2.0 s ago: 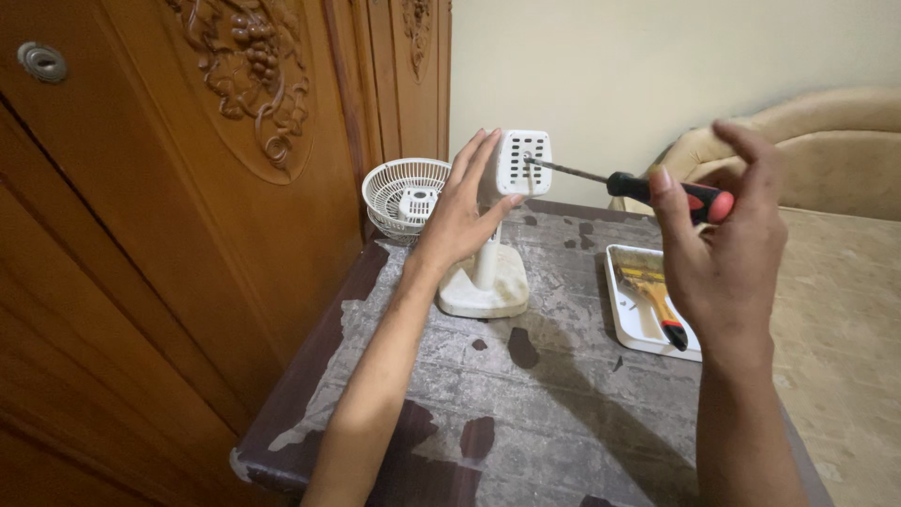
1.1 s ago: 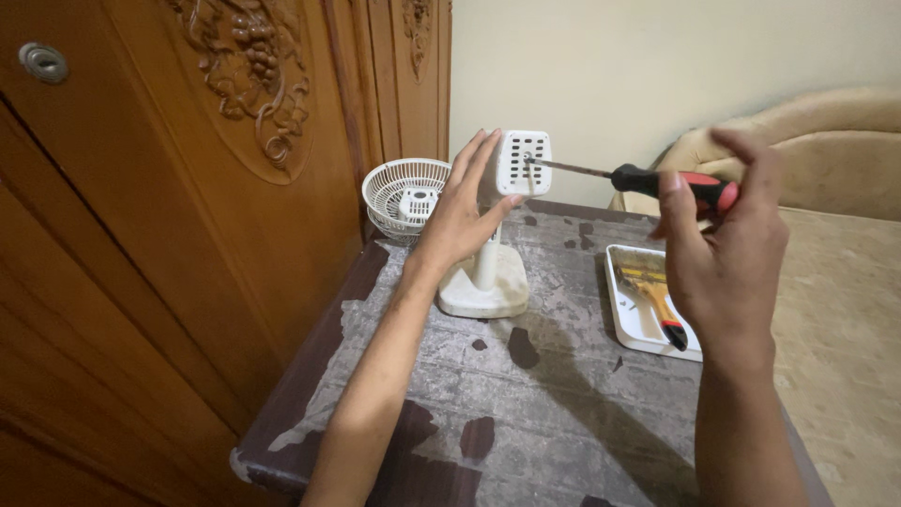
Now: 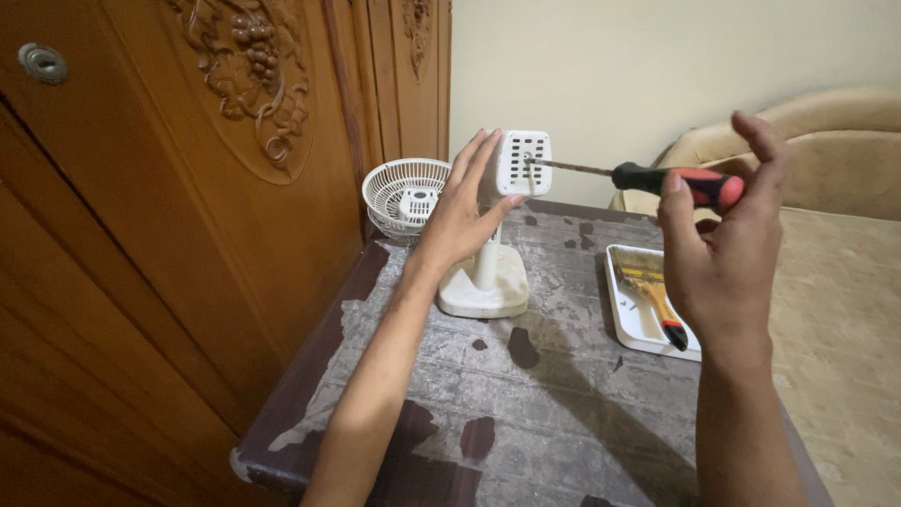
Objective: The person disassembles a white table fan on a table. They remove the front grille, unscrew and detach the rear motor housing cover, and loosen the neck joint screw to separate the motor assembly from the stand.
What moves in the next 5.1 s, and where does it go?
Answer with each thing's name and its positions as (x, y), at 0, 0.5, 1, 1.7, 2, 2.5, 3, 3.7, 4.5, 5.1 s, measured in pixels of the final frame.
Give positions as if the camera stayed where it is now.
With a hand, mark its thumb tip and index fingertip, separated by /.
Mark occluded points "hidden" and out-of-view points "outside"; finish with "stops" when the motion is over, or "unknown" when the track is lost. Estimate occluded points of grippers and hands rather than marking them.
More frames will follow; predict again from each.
right hand: (675, 173)/(736, 117) (673, 181)/(727, 127) (668, 181)/(710, 134) (661, 185)/(726, 127) (659, 180)/(710, 135) (658, 178)/(699, 145) (665, 181)/(711, 131) (657, 185)/(713, 139) (658, 183)/(707, 144) (657, 175)/(700, 141)

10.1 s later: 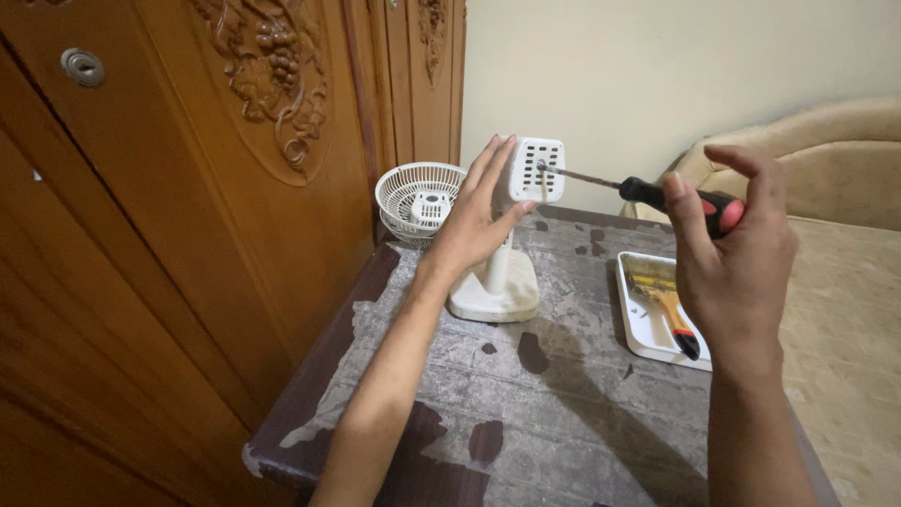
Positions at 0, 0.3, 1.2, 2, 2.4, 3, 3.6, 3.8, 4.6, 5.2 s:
right hand: (675, 192)/(717, 153) (672, 185)/(733, 142) (676, 191)/(719, 151) (683, 188)/(722, 149) (680, 183)/(736, 141) (679, 186)/(739, 142) (672, 186)/(715, 152) (672, 192)/(728, 146) (679, 185)/(732, 144) (667, 193)/(723, 150)

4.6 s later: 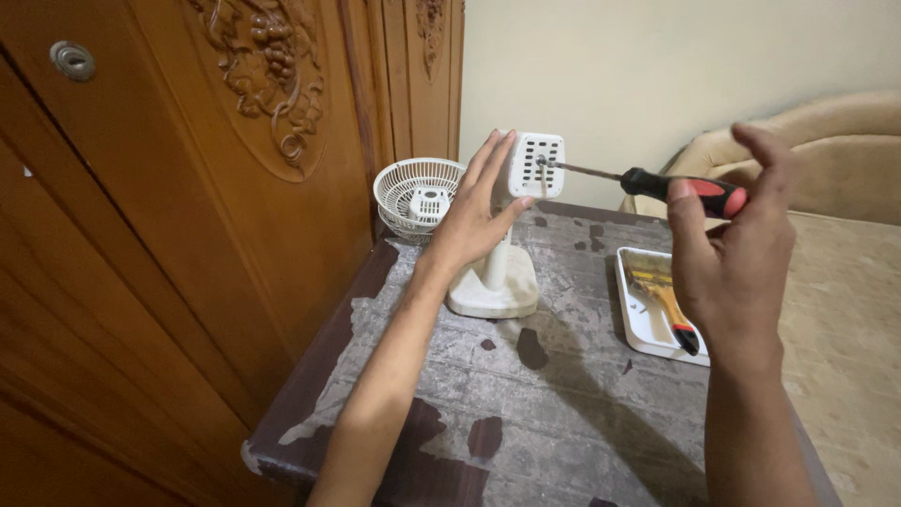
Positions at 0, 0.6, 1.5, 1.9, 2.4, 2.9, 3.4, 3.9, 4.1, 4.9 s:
red and black screwdriver: (645, 183) (642, 187) (644, 188) (648, 184) (642, 191) (640, 194) (645, 195) (656, 192) (660, 199) (635, 218)
white table fan body: (517, 192) (517, 191) (518, 193) (519, 192) (518, 192) (518, 192) (518, 193) (521, 191) (514, 199) (500, 226)
left hand: (530, 203)/(511, 134) (531, 204)/(512, 134) (531, 204)/(512, 135) (532, 203)/(512, 134) (531, 204)/(512, 135) (532, 203)/(513, 134) (530, 204)/(511, 136) (533, 206)/(514, 132) (537, 213)/(506, 132) (603, 243)/(612, 208)
right hand: (679, 180)/(733, 139) (667, 189)/(724, 145) (689, 186)/(737, 145) (684, 190)/(756, 122) (675, 202)/(726, 141) (668, 190)/(726, 139) (677, 207)/(698, 164) (693, 199)/(712, 155) (697, 200)/(710, 160) (648, 220)/(661, 193)

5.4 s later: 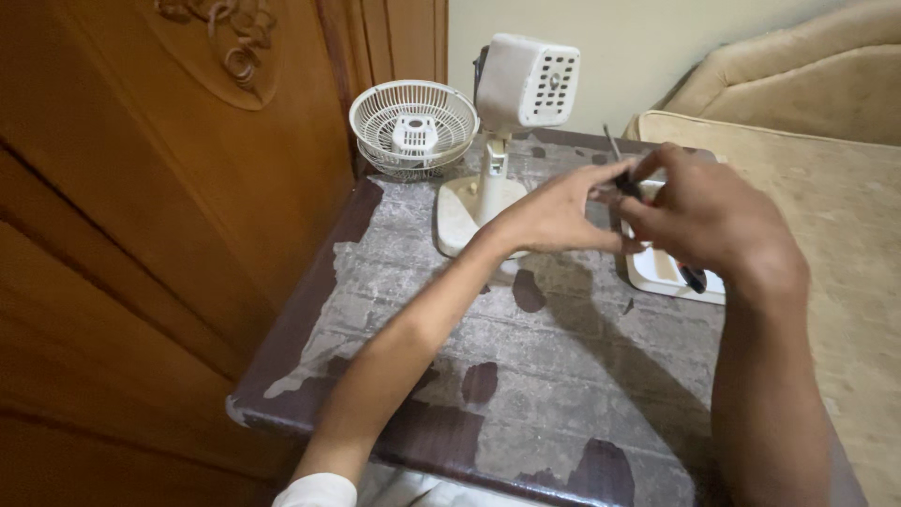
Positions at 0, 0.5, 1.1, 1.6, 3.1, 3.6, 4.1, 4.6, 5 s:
red and black screwdriver: (626, 182) (600, 199) (583, 230) (581, 236) stops
white table fan body: (497, 141) (497, 141) (497, 141) (497, 141) (497, 141) (493, 154) (496, 158) (498, 167) (498, 168)
left hand: (624, 257)/(627, 167) (608, 265)/(619, 199) (585, 283)/(577, 242) (580, 285)/(581, 235) (532, 103)/(526, 86) (523, 108)/(484, 53) (526, 116)/(491, 58) stops
right hand: (623, 207)/(646, 184) (587, 233)/(586, 218) (584, 269)/(575, 246) (583, 273)/(572, 262) (570, 161)/(578, 159) (556, 86)/(568, 82) (553, 90)/(564, 87) (560, 86)/(567, 90) (561, 83)/(569, 88)

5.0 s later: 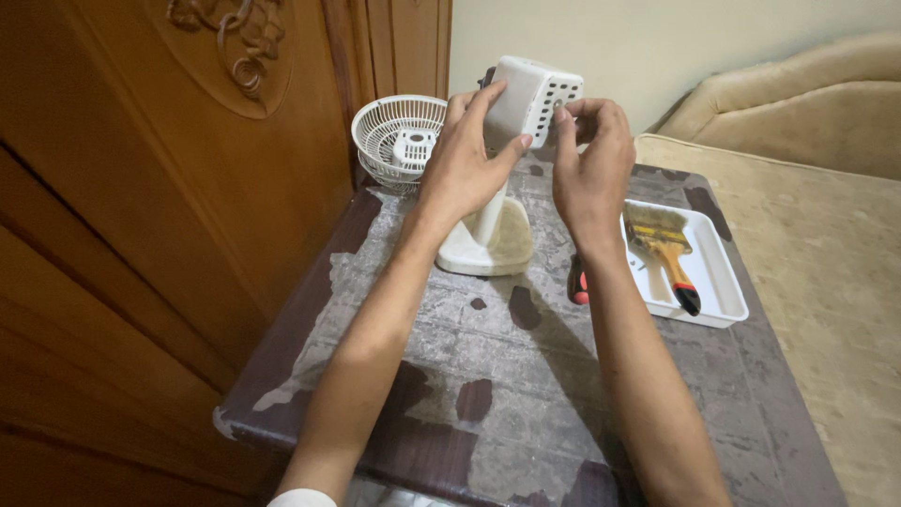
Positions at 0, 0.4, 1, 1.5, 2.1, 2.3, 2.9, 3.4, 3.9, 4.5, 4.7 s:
white table fan body: (500, 189) (500, 187) (499, 151) (501, 168) stops
small metal screw: (560, 106) (560, 110) (559, 111) (549, 108) (627, 125) (644, 195) (638, 271) (635, 277) (635, 280) (641, 294) (641, 294)
left hand: (524, 144)/(498, 84) (524, 143)/(498, 82) (523, 151)/(489, 86) (540, 128)/(539, 108) (586, 153)/(597, 117) (624, 225)/(641, 195) (626, 286)/(634, 269) (621, 297)/(627, 279) (618, 301)/(627, 277) (614, 304)/(628, 274) (616, 284)/(625, 257)
right hand: (562, 110)/(569, 114) (564, 114)/(571, 115) (564, 115)/(570, 121) (559, 116)/(564, 112) (643, 127)/(647, 125) (656, 190)/(652, 190) (652, 270)/(653, 266) (645, 277)/(642, 269) (645, 281)/(641, 273) (648, 278)/(645, 276) (648, 254)/(649, 250)

